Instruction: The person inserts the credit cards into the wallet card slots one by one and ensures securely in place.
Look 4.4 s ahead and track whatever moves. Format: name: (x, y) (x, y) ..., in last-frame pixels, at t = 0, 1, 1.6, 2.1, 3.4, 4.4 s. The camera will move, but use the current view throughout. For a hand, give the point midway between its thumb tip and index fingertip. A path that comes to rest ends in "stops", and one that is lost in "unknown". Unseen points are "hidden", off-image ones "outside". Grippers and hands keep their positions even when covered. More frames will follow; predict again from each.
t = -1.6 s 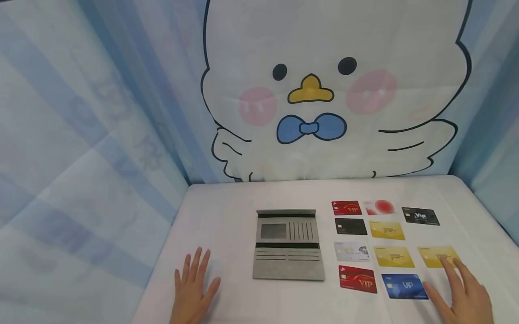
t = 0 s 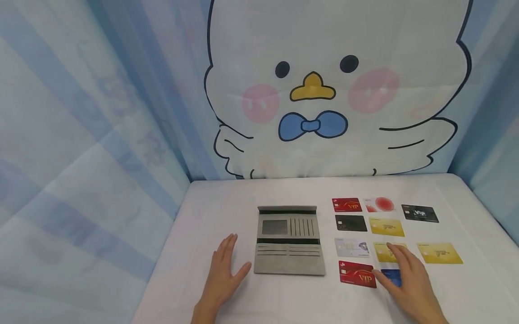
right hand: (380, 257) (378, 269) (392, 276) (401, 279) (408, 280) (411, 282)

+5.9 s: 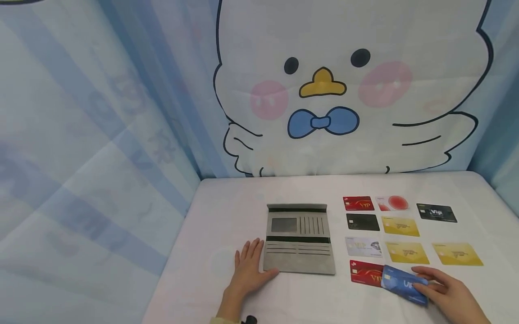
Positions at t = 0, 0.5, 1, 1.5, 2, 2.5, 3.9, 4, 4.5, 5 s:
blue VIP card: (405, 285) (390, 264) (352, 250) (328, 239) (309, 235) (296, 236) (285, 242) stops
right hand: (408, 274) (395, 255) (357, 243) (333, 233) (314, 229) (302, 230) (289, 235) stops

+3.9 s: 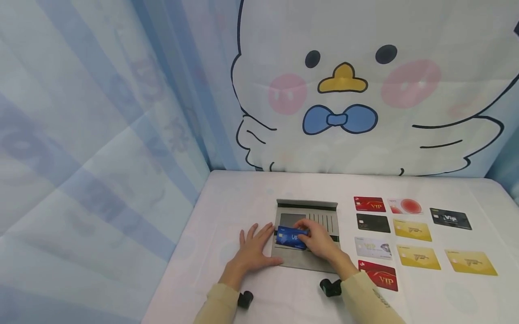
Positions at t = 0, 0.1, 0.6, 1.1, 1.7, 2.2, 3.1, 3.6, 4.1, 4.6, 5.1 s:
right hand: (298, 231) (297, 231) (297, 232) (296, 232) (296, 232) (295, 232) (297, 234) (296, 239) (295, 240) (289, 241) (288, 242)

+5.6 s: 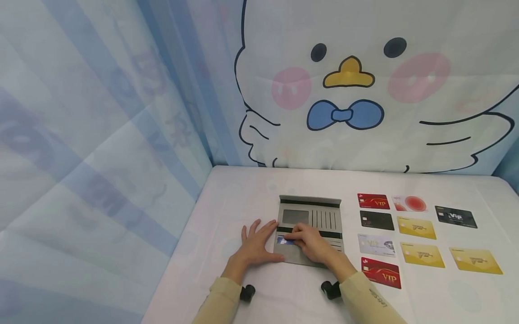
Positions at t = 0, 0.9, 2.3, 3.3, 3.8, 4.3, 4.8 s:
right hand: (291, 239) (288, 241) (306, 228) (329, 228) (339, 231) (349, 236) (357, 245)

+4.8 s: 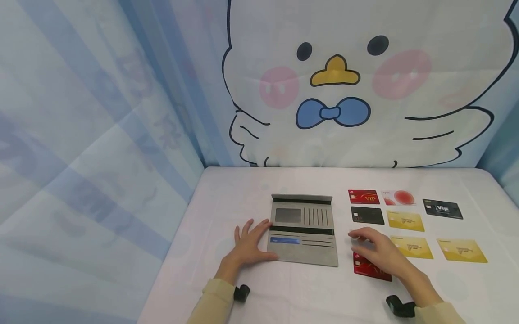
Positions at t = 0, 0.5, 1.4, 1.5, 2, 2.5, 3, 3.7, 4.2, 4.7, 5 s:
red VIP card: (372, 266) (372, 266) (372, 266) (372, 266) (373, 265) (374, 265) (374, 265) (374, 264) (367, 257) (350, 244) (341, 238)
right hand: (349, 240) (359, 251) (370, 263) (370, 264) (370, 264) (370, 263) (371, 261) (374, 255) (369, 249) (353, 238) (344, 232)

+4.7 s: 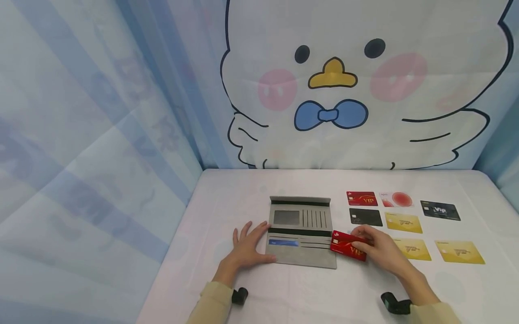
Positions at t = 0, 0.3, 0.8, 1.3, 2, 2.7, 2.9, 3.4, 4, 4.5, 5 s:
red VIP card: (349, 246) (340, 240) (322, 232) (306, 230) (291, 229) (286, 228) (285, 229) (284, 231) stops
right hand: (352, 239) (343, 234) (325, 226) (309, 223) (294, 222) (289, 222) (288, 222) (287, 224) (286, 227) stops

